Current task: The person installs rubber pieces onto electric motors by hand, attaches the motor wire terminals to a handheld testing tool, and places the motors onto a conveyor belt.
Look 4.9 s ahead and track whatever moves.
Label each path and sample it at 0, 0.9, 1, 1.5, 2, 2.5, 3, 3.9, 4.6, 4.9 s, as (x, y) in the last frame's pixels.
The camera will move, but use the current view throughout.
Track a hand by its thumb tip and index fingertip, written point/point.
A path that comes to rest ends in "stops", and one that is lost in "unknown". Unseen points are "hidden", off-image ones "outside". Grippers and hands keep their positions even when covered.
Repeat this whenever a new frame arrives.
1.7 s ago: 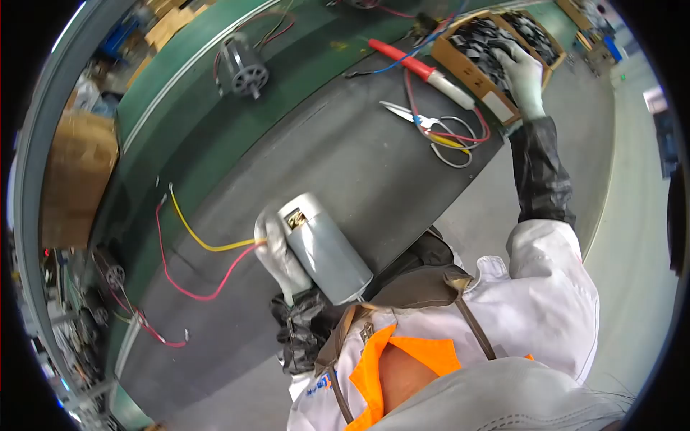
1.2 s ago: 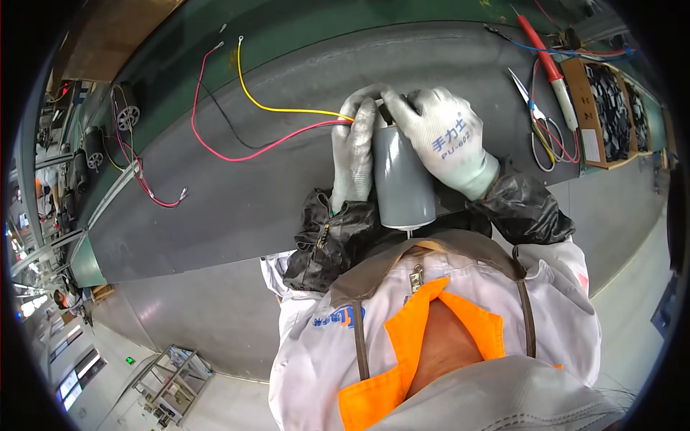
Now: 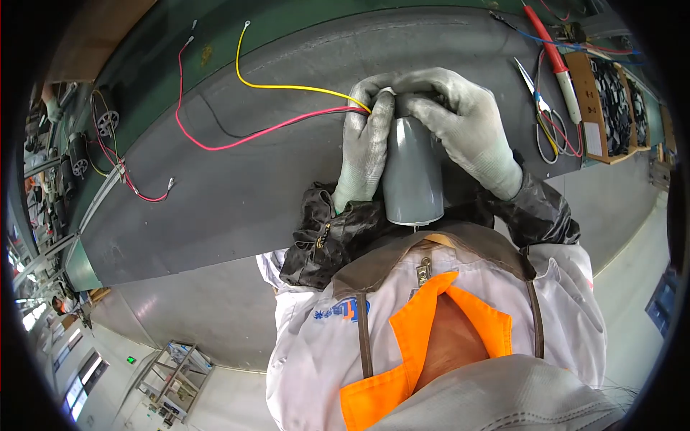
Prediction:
gray cylindrical motor with wires: (411, 167) (404, 171) (402, 174) (391, 161) (394, 169) (371, 144) (203, 4) stops
test clip with blue cable: (499, 17) (499, 17) (499, 17) (499, 17) (499, 17) (499, 17) (499, 17) (416, 119) (407, 96) (409, 93)
black rubber piece: (403, 107) (419, 105) (421, 104) (418, 95) (417, 98) (370, 92) hidden hidden hidden hidden
left hand: (386, 93)/(396, 81) (408, 95)/(396, 80) (410, 95)/(399, 80) (393, 92)/(391, 72) (387, 103)/(402, 85) (390, 193)/(369, 163) (231, 38)/(240, 37) (363, 165)/(371, 146) (388, 84)/(398, 83) (393, 81)/(404, 76)
right hand: (414, 101)/(402, 84) (439, 104)/(430, 71) (429, 116)/(422, 78) (447, 94)/(442, 77) (439, 97)/(427, 78) (425, 196)/(406, 132) (446, 57)/(438, 22) (451, 149)/(417, 108) (436, 122)/(418, 61) (434, 111)/(421, 55)

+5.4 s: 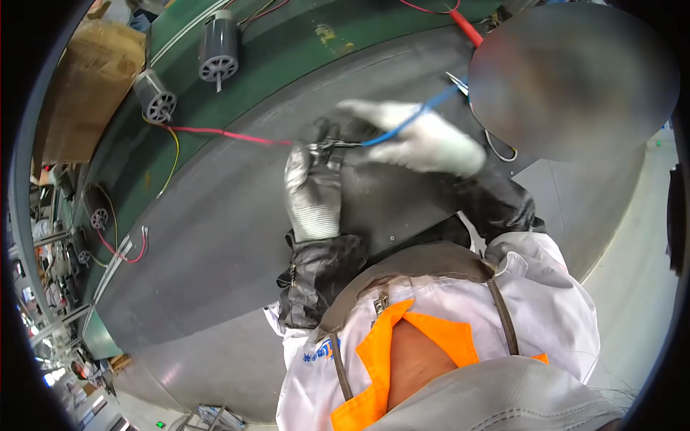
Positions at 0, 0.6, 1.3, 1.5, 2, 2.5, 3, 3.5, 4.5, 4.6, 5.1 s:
gray cylindrical motor with wires: (219, 48) (219, 48) (219, 48) (219, 48) (219, 48) (219, 48) (219, 48) (237, 97) (395, 168) (388, 170) (385, 189)
red and white test probe: (470, 31) (289, 47) (204, 108) (213, 103) (484, 56) (504, 62) stops
test clip with blue cable: (340, 143) (359, 131) (364, 119) (356, 120) (334, 141) (345, 192) (463, 35) stops
black rubber piece: hidden hidden hidden hidden hidden hidden hidden hidden hidden (420, 112) (401, 122)
left hand: (289, 145)/(316, 130) (276, 163)/(298, 145) (276, 162)/(290, 153) (273, 163)/(289, 143) (270, 157)/(297, 148) (230, 194)/(241, 197) (201, 83)/(169, 71) (241, 98)/(203, 79) (358, 128)/(352, 117) (350, 135)/(344, 122) (381, 147)/(374, 121)
right hand: (373, 149)/(346, 102) (384, 69)/(376, 57) (224, 91)/(222, 91) (234, 86)/(229, 86) (509, 71)/(504, 63) (363, 188)/(334, 189) (463, 130)/(454, 113) (573, 96)/(583, 83) (453, 129)/(447, 107) (428, 133)/(421, 112) (417, 120)/(400, 124)

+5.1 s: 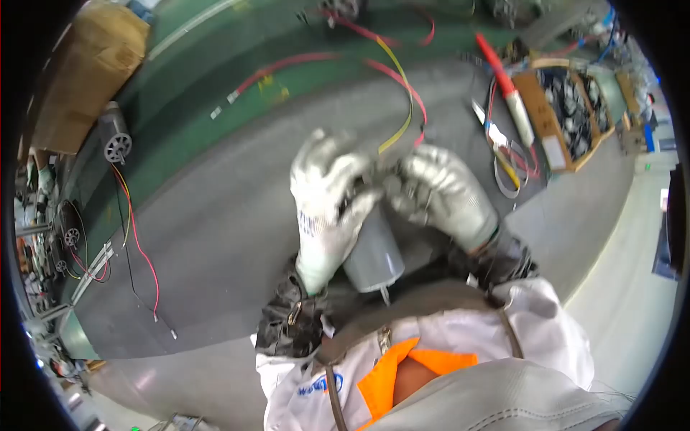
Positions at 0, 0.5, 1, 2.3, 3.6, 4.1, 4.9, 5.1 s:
gray cylindrical motor with wires: (370, 242) (355, 238) (352, 223) (349, 225) (359, 232) (322, 267) (357, 250) (359, 250)
black rubber piece: (392, 157) (364, 175) (345, 173) (347, 174) (344, 186) hidden hidden hidden
left hand: (368, 187)/(362, 159) (346, 180)/(345, 163) (307, 175)/(319, 160) (323, 176)/(327, 159) (320, 194)/(328, 167) (268, 224)/(253, 214) (311, 195)/(322, 181) (322, 194)/(329, 178)
right hand: (413, 160)/(392, 163) (377, 174)/(361, 158) (359, 166)/(346, 143) (341, 171)/(335, 167) (370, 173)/(352, 165) (382, 208)/(365, 193) (356, 189)/(349, 180) (355, 188)/(350, 178)

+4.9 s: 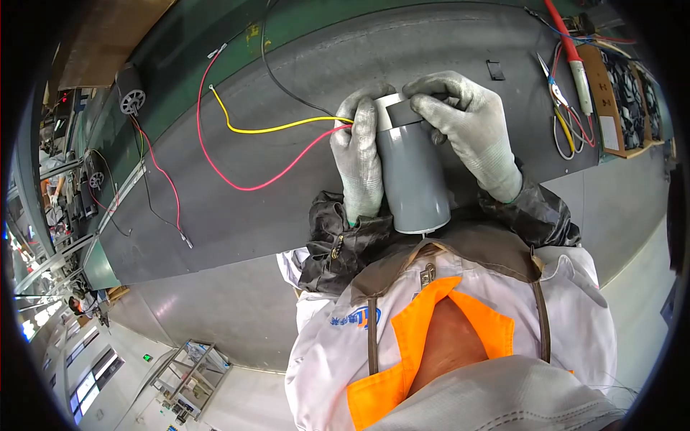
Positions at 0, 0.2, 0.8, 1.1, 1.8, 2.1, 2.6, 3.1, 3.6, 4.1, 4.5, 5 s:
gray cylindrical motor with wires: (411, 167) (414, 168) (412, 171) (415, 167) (423, 171) (419, 173) (425, 171) (414, 151) (245, 9) (221, 14) stops
test clip with blue cable: (534, 14) (534, 14) (534, 14) (534, 14) (534, 14) (534, 14) (534, 14) (534, 14) (534, 14) (534, 14) (425, 97) (428, 114)
left hand: (366, 103)/(379, 93) (378, 104)/(387, 90) (380, 105)/(387, 92) (382, 105)/(388, 94) (400, 106)/(389, 90) (393, 105)/(381, 87) (384, 120)/(397, 105) (407, 222)/(392, 201) (245, 29)/(232, 30) (324, 224)/(317, 217) (319, 272)/(320, 249) (360, 138)/(386, 118)
right hand: (417, 103)/(409, 94) (415, 103)/(410, 93) (406, 110)/(394, 79) (417, 105)/(408, 76) (425, 120)/(411, 86) (409, 108)/(405, 82) (434, 102)/(422, 93) (461, 210)/(447, 129) (300, 48)/(282, 34) (615, 64)/(608, 49) (475, 131)/(452, 130) (463, 169)/(421, 96)

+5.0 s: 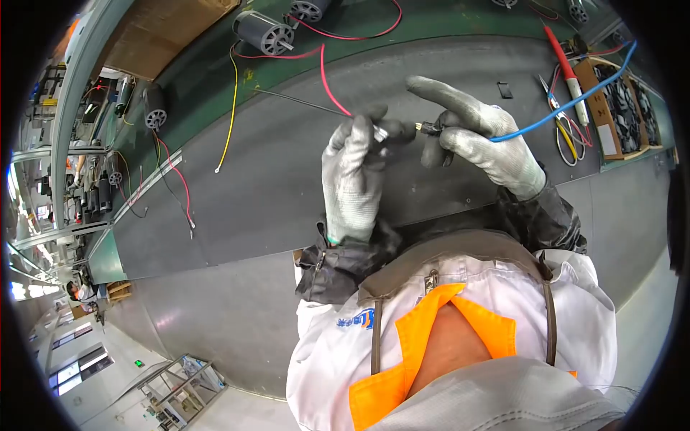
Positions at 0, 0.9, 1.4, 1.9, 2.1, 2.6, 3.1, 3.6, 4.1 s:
gray cylindrical motor with wires: (309, 8) (309, 8) (309, 8) (309, 8) (309, 8) (309, 8) (309, 8) (301, 5) (396, 76)
red and white test probe: (569, 74) (569, 74) (563, 73) (339, 30) (347, 38) (546, 52) (575, 85) stops
test clip with blue cable: (431, 128) (427, 90) (441, 105) (446, 105) (447, 103) (440, 100) hidden hidden hidden
black rubber piece: (505, 91) (505, 91) (505, 91) (505, 91) (505, 91) (505, 91) (505, 91) (505, 91) (494, 68)
left hand: (363, 121)/(387, 114) (411, 62)/(426, 65) (394, 83)/(410, 80) (388, 90)/(409, 80) (392, 84)/(410, 75) (397, 78)/(417, 73) (304, 118)/(315, 128) (303, 23)/outside (415, 83)/(374, 65)
right hand: (447, 140)/(412, 89) (440, 90)/(419, 49) (565, 80)/(571, 79) (364, 22)/(344, 16) (363, 33)/(347, 26) (556, 57)/(557, 44) (522, 74)/(490, 64) (541, 69)/(534, 56) (500, 78)/(494, 60)

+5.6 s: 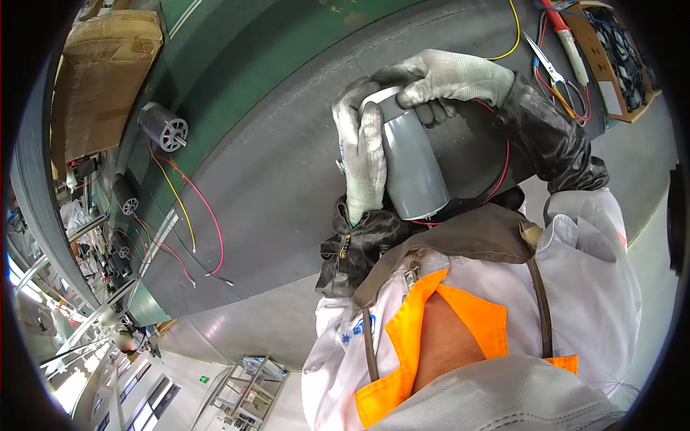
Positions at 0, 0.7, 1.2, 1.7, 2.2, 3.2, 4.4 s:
gray cylindrical motor with wires: (409, 156) (417, 159) (418, 152) (410, 184) (395, 169) (427, 141) (427, 144)
black rubber piece: hidden hidden hidden hidden hidden (537, 50) (402, 99)
left hand: (374, 107)/(361, 90) (380, 106)/(366, 88) (368, 115)/(369, 91) (340, 135)/(307, 122) (318, 141)/(317, 121) (371, 94)/(363, 80) (390, 91)/(383, 78)
right hand: (398, 99)/(378, 88) (392, 111)/(386, 81) (412, 92)/(394, 81) (369, 148)/(347, 128) (609, 52)/(601, 40) (556, 43)/(540, 34) (417, 88)/(407, 86)

